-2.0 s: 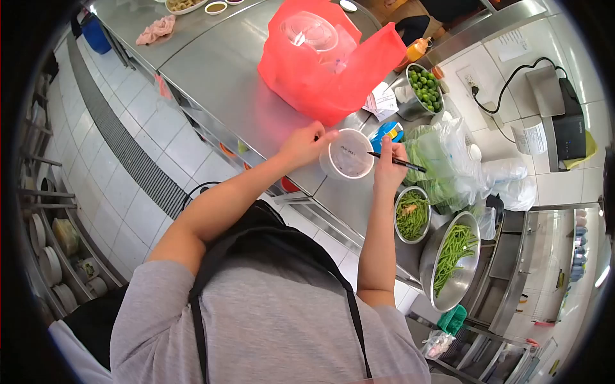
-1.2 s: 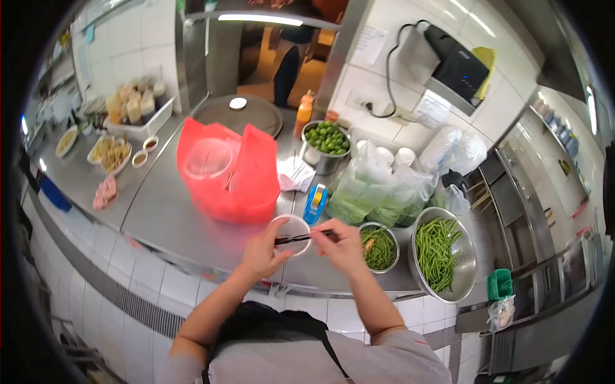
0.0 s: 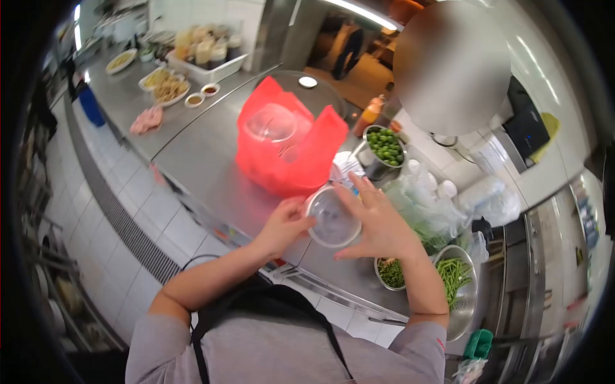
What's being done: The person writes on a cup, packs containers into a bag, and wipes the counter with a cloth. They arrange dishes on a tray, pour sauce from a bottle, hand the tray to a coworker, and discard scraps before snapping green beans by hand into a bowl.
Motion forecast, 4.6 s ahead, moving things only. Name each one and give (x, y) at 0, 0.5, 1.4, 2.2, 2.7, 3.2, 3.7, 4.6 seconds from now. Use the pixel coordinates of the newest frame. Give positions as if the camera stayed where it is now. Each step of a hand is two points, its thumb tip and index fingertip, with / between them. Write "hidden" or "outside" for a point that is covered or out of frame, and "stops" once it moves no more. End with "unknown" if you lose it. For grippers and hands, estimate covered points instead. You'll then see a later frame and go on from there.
white takeaway cup with clear lid: (333, 217) (291, 94) (301, 147) (301, 147) (301, 147) (301, 147) hidden hidden
red plastic bag: (286, 142) (286, 142) (286, 142) (301, 146) (282, 157) (288, 160) (291, 136) (306, 86)
printed order receipt: (492, 156) (492, 156) (487, 172) (476, 95) (285, 132) (296, 133) (307, 104) (304, 66)
left hand: (313, 216)/(311, 214) (310, 176)/(308, 151) (297, 182)/(299, 172) (286, 97)/(284, 70) (241, 93)/(243, 72) (235, 175)/(251, 166) (263, 52)/(264, 48) (292, 38)/(290, 46)
right hand: (342, 249)/(339, 183) (299, 79)/(303, 70) (503, 151)/(507, 150) (476, 105)/(479, 96) (298, 122)/(294, 100) (325, 192)/(329, 182) (353, 86)/(355, 85) (326, 52)/(332, 54)

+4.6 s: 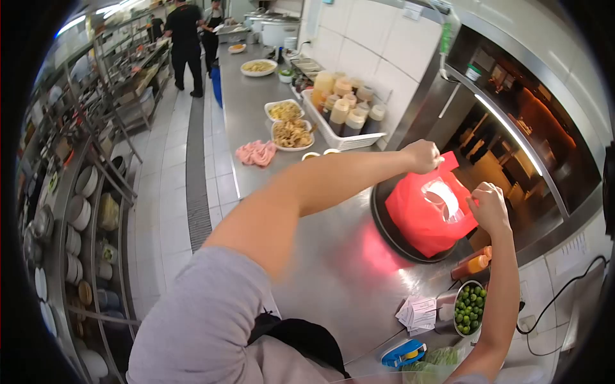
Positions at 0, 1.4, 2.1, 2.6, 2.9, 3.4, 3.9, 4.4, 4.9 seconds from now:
pink cloth: (256, 153) (199, 164) (235, 102) (240, 93) (240, 92) (231, 94) (251, 99) (228, 137) (240, 136)
white dish of sliced crispy pork: (236, 48) (236, 48) (236, 48) (236, 46) (237, 48) (233, 49) (226, 70) (242, 88) (244, 90)
left hand: (441, 160)/(435, 168) (177, 123)/(181, 113) (217, 59)/(219, 61) (240, 48)/(234, 54) (236, 50)/(231, 53) (224, 50)/(229, 50) (222, 74)/(231, 78) (235, 93)/(243, 93) (235, 100)/(240, 103)
right hand: (470, 194)/(475, 198) (182, 113)/(183, 116) (228, 72)/(230, 74) (231, 85)/(235, 83) (232, 85)/(236, 82) (238, 77)/(240, 78) (238, 77)/(240, 74) (225, 108)/(231, 108) (247, 104)/(250, 106)

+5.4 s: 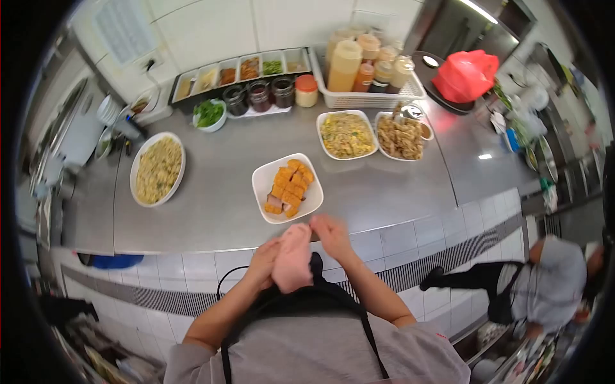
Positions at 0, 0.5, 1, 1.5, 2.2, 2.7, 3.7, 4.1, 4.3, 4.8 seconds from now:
pink cloth: (292, 257) (261, 218) (301, 223) (314, 239) (414, 370) (425, 352) (365, 243) (380, 234) (373, 245) (354, 253)
white dish of sliced crispy pork: (287, 188) (298, 193) (390, 193) (395, 187) (395, 187) (395, 187) (395, 187) (391, 188) (380, 197) (357, 201)
left hand: (278, 237)/(286, 233) (261, 176)/(273, 173) (311, 202)/(309, 200) (337, 223)/(336, 225) (417, 313)/(423, 304) (440, 324)/(444, 313) (360, 211)/(350, 200) (369, 204)/(361, 194) (359, 220)/(351, 208) (341, 225)/(328, 208)
right hand: (313, 218)/(314, 216) (322, 211)/(315, 209) (408, 213)/(398, 210) (368, 253)/(377, 238) (419, 377)/(423, 372) (432, 354)/(433, 351) (426, 169)/(417, 162) (412, 152)/(407, 142) (414, 154)/(410, 142) (409, 154)/(409, 149)

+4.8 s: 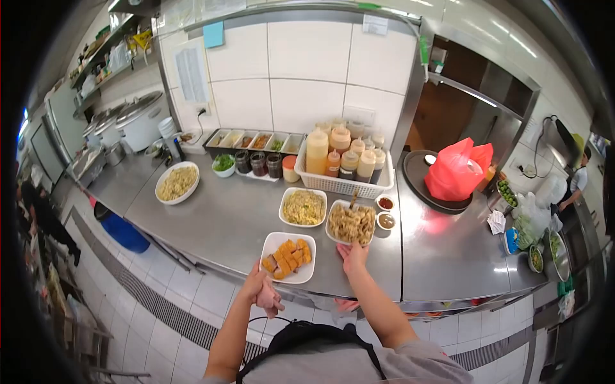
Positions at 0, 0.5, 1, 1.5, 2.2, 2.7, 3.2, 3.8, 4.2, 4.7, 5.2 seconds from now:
pink cloth: (269, 298) (306, 303) (404, 282) (430, 266) (285, 326) (358, 287) (423, 305) (527, 333) (533, 304) (512, 256) (524, 261)
white dish of sliced crispy pork: (287, 257) (335, 268) (424, 245) (445, 225) stops
white dish of fried meat with bone: (351, 224) (402, 266) (467, 247) (474, 230) stops
square white dish of fried rice: (303, 207) (303, 207) (303, 207) (303, 207) (304, 211) (430, 271) (468, 263) stops
left hand: (264, 268)/(264, 254) (315, 274)/(318, 267) (413, 251)/(414, 246) (433, 235)/(420, 234) (269, 299)/(267, 291) (362, 261)/(363, 254) (432, 282)/(433, 276) (530, 325)/(528, 329) (535, 295)/(528, 299) (516, 270)/(514, 256) (538, 257)/(539, 248)
right hand: (353, 235)/(360, 232) (404, 282)/(409, 275) (474, 258)/(475, 258) (471, 256)/(466, 258) (318, 218)/(317, 213) (442, 286)/(438, 279) (487, 275)/(480, 274) (518, 335)/(520, 335) (528, 310)/(531, 309) (538, 283)/(537, 284) (560, 250)/(559, 251)

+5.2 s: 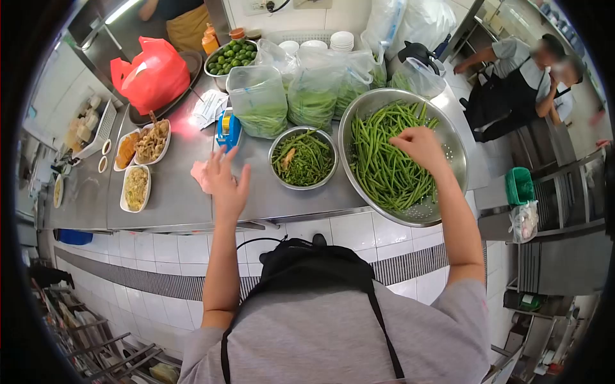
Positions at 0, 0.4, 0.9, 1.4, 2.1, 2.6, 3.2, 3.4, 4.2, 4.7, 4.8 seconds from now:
green bean: hidden (389, 172) (393, 174) (268, 147) (229, 154) (293, 147) (375, 126) (375, 125) (241, 145) hidden hidden
green bean: hidden hidden hidden hidden hidden (424, 142) (402, 124) (410, 124) (261, 139) (231, 69) (255, 56)
left hand: (248, 165)/(236, 146) (364, 183)/(371, 165) (377, 175)/(381, 166) (253, 129)/(258, 126) (237, 149)/(239, 148) (313, 145)/(319, 138) (394, 130)/(395, 136) (392, 129)/(390, 142) (255, 128)/(261, 125) (226, 57)/(233, 52) (255, 53)/(263, 53)
right hand: (394, 139)/(399, 141) (399, 173)/(403, 173) (400, 177)/(397, 181) (284, 154)/(285, 145) (405, 134)/(404, 134) (433, 138)/(434, 137) (425, 109)/(422, 114) (428, 116)/(429, 113) (277, 149)/(279, 145) (289, 155)/(289, 154) (286, 162)/(286, 160)

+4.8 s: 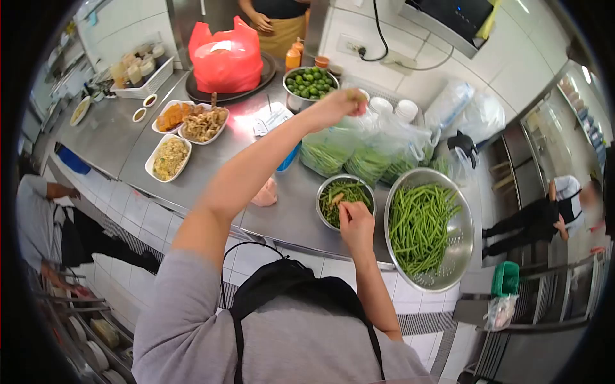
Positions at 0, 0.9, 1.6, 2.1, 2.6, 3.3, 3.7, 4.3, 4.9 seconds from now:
pink cloth: (266, 194) (248, 194) (182, 243) (111, 300) (203, 188) (225, 183) stops
white dish of sliced crispy pork: (173, 116) (173, 116) (173, 116) (173, 116) (173, 116) (173, 117) (172, 117) (151, 118) (185, 73)
round dark serving tray: (231, 79) (231, 79) (231, 79) (231, 79) (231, 79) (231, 79) (231, 79) (224, 77) (207, 81)
left hand: (359, 104)/(364, 106) (224, 218)/(229, 197) (120, 342)/(118, 335) (112, 323)/(109, 318) (132, 217)/(135, 210) (154, 128)/(157, 128) (155, 122)/(162, 120) (144, 126)/(149, 123) (177, 83)/(181, 80)
right hand: (342, 206)/(343, 204) (255, 214)/(251, 202) (165, 240)/(168, 238) (100, 291)/(106, 290) (192, 179)/(199, 177) (209, 140)/(218, 134) (202, 141)/(213, 133) (191, 99)/(195, 98) (177, 103)/(180, 105)

